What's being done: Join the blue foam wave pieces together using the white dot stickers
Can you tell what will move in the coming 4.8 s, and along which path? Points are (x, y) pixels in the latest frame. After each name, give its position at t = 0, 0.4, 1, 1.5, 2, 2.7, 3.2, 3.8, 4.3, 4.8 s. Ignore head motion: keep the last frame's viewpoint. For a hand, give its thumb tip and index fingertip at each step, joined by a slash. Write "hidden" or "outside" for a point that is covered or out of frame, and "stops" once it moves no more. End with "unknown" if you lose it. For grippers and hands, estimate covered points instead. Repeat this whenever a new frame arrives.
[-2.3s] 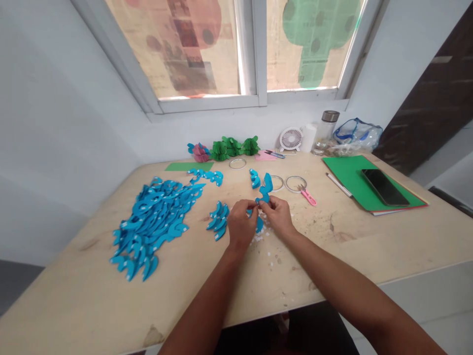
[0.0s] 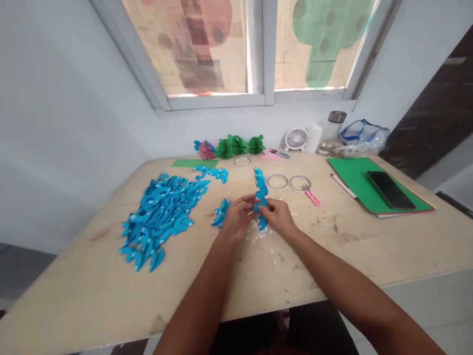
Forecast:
chain of joined blue foam wave pieces: (261, 200) (265, 194) (266, 191) (264, 191) (261, 199) (261, 204) stops
blue foam wave piece: hidden hidden hidden hidden hidden hidden hidden (212, 205) (210, 216) (210, 210)
blue foam wave piece: hidden hidden hidden hidden hidden hidden hidden (214, 224) (214, 239) (202, 236)
left hand: (253, 206)/(255, 198) (260, 205)/(257, 199) (260, 204)/(260, 198) (253, 201)/(255, 194) (218, 203)/(220, 202) (226, 210)/(223, 215) unknown
right hand: (259, 208)/(264, 216) (260, 204)/(262, 210) (265, 199)/(266, 204) (262, 200)/(263, 202) (263, 202)/(263, 205) (261, 202)/(263, 208) (260, 204)/(263, 211) stops

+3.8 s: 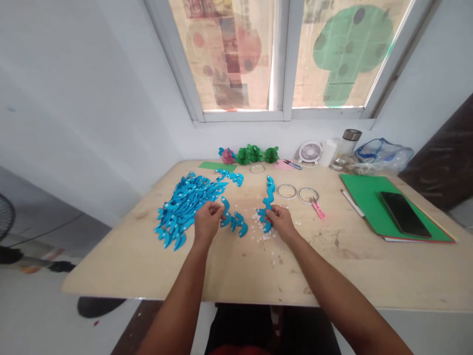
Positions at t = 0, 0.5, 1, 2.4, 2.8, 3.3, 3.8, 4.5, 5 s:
chain of joined blue foam wave pieces: (267, 209) (266, 210) (266, 210) (257, 211) (257, 211) (258, 210) (265, 207) (263, 207) (261, 208)
blue foam wave piece: (225, 205) (223, 214) (224, 209) (246, 199) (244, 198) (242, 216) (254, 200) hidden hidden
blue foam wave piece: (225, 221) (224, 234) (215, 230) hidden hidden (223, 204) stops
left hand: (226, 210)/(223, 212) (222, 215)/(223, 214) (218, 209)/(222, 211) (246, 200)/(245, 198) (243, 198)/(242, 196) (243, 209)/(244, 214) (251, 206)/(249, 209) (257, 202)/(257, 204) (258, 202)/(257, 205)
right hand: (265, 211)/(267, 218) (264, 211)/(267, 218) (264, 211)/(266, 217) (259, 219)/(256, 222) (260, 219)/(255, 221) (262, 217)/(255, 216) (268, 208)/(264, 209) (265, 209)/(266, 216) (262, 213)/(264, 219)

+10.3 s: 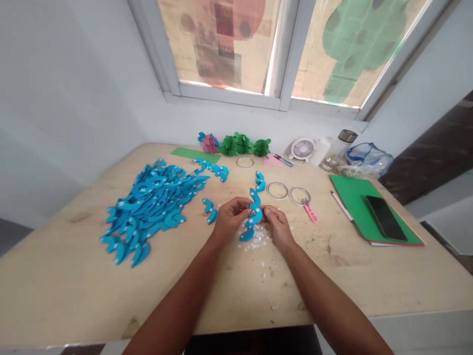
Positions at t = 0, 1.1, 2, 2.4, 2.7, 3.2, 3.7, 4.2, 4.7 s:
chain of joined blue foam wave pieces: (255, 215) (256, 217) (259, 224) (259, 224) (258, 225) (258, 226) stops
left hand: (254, 212)/(252, 205) (258, 212)/(254, 209) (260, 219)/(259, 217) (258, 217)/(257, 222) (253, 210)/(254, 210) (256, 212)/(257, 211) stops
right hand: (264, 210)/(258, 212) (259, 215)/(258, 218) (263, 212)/(261, 214) (262, 213)/(260, 215) (261, 213)/(259, 215) (260, 215)/(257, 215) (259, 217)/(256, 217) stops

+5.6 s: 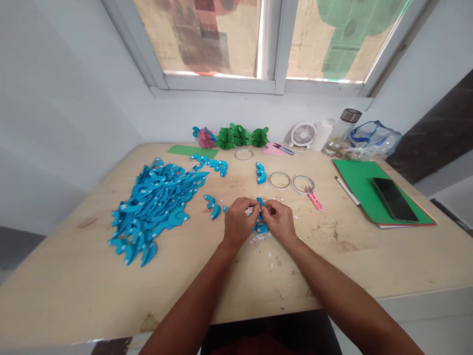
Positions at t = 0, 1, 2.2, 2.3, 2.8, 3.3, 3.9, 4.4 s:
left hand: (256, 207)/(259, 206) (256, 208)/(258, 207) (248, 198)/(251, 200) (253, 200)/(254, 196) (254, 207)/(257, 205) (252, 206)/(256, 206) (249, 197)/(257, 200) (257, 200)/(253, 209)

